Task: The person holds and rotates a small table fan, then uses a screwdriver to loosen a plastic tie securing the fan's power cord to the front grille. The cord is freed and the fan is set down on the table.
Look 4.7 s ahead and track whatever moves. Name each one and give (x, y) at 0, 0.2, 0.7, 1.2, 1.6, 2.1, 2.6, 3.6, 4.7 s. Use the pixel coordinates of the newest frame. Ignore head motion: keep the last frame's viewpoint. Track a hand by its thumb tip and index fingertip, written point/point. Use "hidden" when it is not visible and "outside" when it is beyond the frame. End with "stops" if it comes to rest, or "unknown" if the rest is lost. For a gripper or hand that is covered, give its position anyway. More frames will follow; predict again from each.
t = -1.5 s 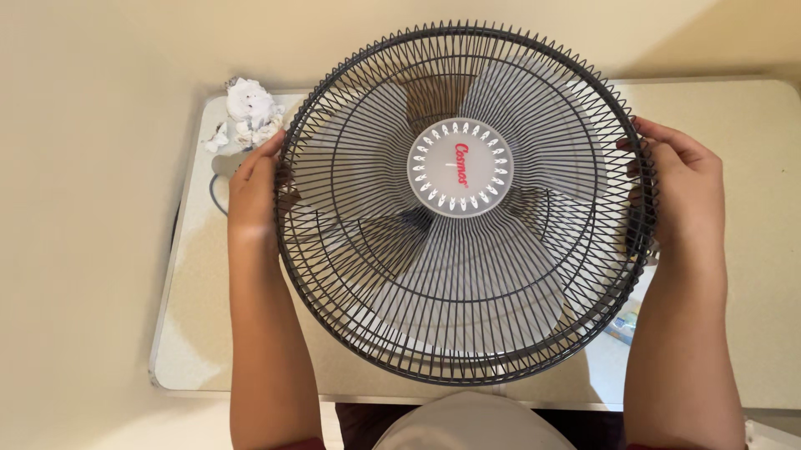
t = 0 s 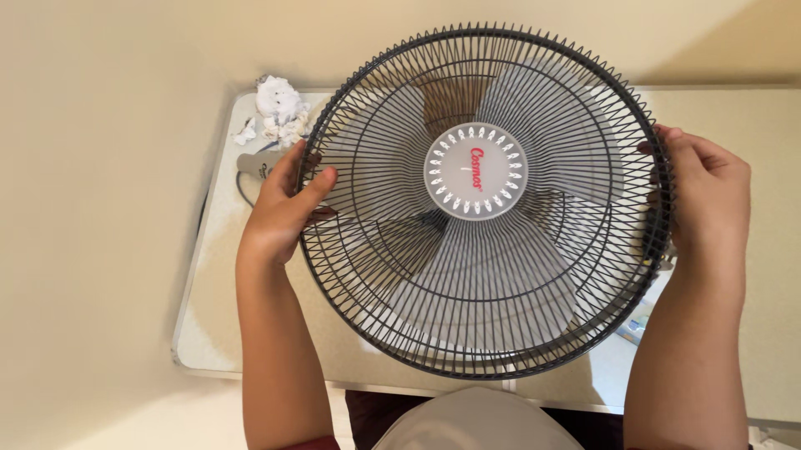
black wire front fan grille with logo: (477, 172) (476, 172) (471, 175) (471, 172) (473, 164) (476, 151) (474, 150) (471, 149) (469, 145)
grey table fan with blades and rear grille: (473, 212) (472, 213) (459, 217) (455, 215) (455, 211) (456, 203) (454, 203) (453, 202) (457, 195)
thin grey grille retaining ring: (486, 205) (485, 203) (473, 202) (469, 201) (467, 202) (468, 199) stops
left hand: (329, 169)/(306, 143) (329, 167)/(306, 141) (323, 167)/(301, 141) (319, 169)/(298, 147) (317, 169)/(300, 148) (301, 192)/(281, 156) (298, 207)/(289, 177) (304, 213)/(286, 177) (350, 300)/(322, 246)
right hand: (674, 133)/(652, 132) (674, 133)/(657, 134) (671, 148)/(655, 135) (690, 177)/(675, 150) (728, 208)/(666, 168) (729, 192)/(668, 164) (706, 179)/(665, 158) (678, 189)/(675, 153) (676, 190)/(683, 154)

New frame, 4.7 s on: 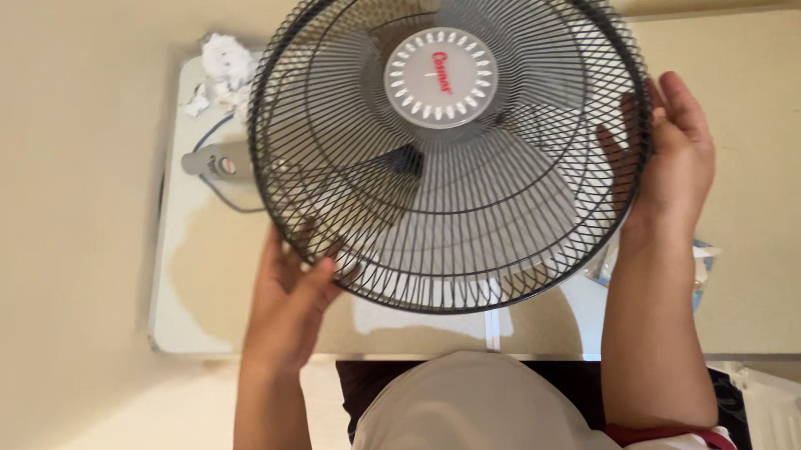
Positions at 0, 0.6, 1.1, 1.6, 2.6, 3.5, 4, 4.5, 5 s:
black wire front fan grille with logo: (441, 79) (426, 61) (432, 59) (429, 67) (332, 18) stops
grey table fan with blades and rear grille: (434, 144) (436, 136) (431, 137) (423, 147) (437, 88) stops
thin grey grille retaining ring: (451, 140) (452, 142) (454, 137) (454, 143) (479, 152) (476, 169) (458, 187) (445, 191) (437, 183)
black and yellow screwdriver: hidden hidden hidden hidden (727, 143) (727, 143) (727, 143) (727, 143) (708, 138)
left hand: (327, 258)/(295, 207) (341, 274)/(299, 224) (315, 239)/(304, 213) (307, 228)/(306, 210) (477, 386)/(476, 359) (649, 210)/(644, 199) (621, 213)/(620, 208) (608, 212)/(606, 212) (603, 210)/(606, 213)
right hand: (662, 116)/(668, 77) (659, 113)/(673, 83) (711, 118)/(713, 88) (679, 159)/(725, 85) (727, 176)/(765, 131) (688, 180)/(707, 137) (643, 179)/(660, 151) (641, 178)/(657, 155) (650, 161)/(669, 150)

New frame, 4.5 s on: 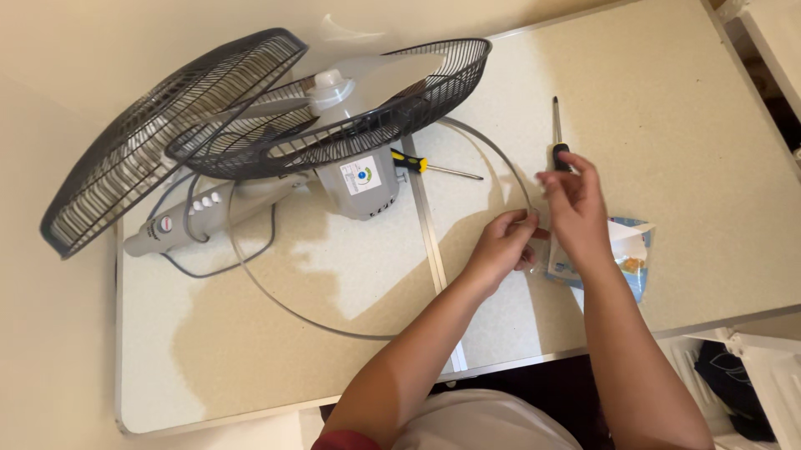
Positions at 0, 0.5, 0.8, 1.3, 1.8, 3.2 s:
black and yellow screwdriver: (559, 148) (577, 142) (629, 179) (590, 278) (593, 275) (597, 274)
left hand: (534, 217)/(537, 216) (532, 215)/(539, 216) (534, 209)/(540, 214) (541, 200)/(550, 207) stops
right hand: (553, 180)/(564, 156) (567, 160)/(583, 146) (597, 217)/(608, 201) (576, 309)/(564, 293) (577, 305)/(556, 292) (581, 301)/(554, 290)

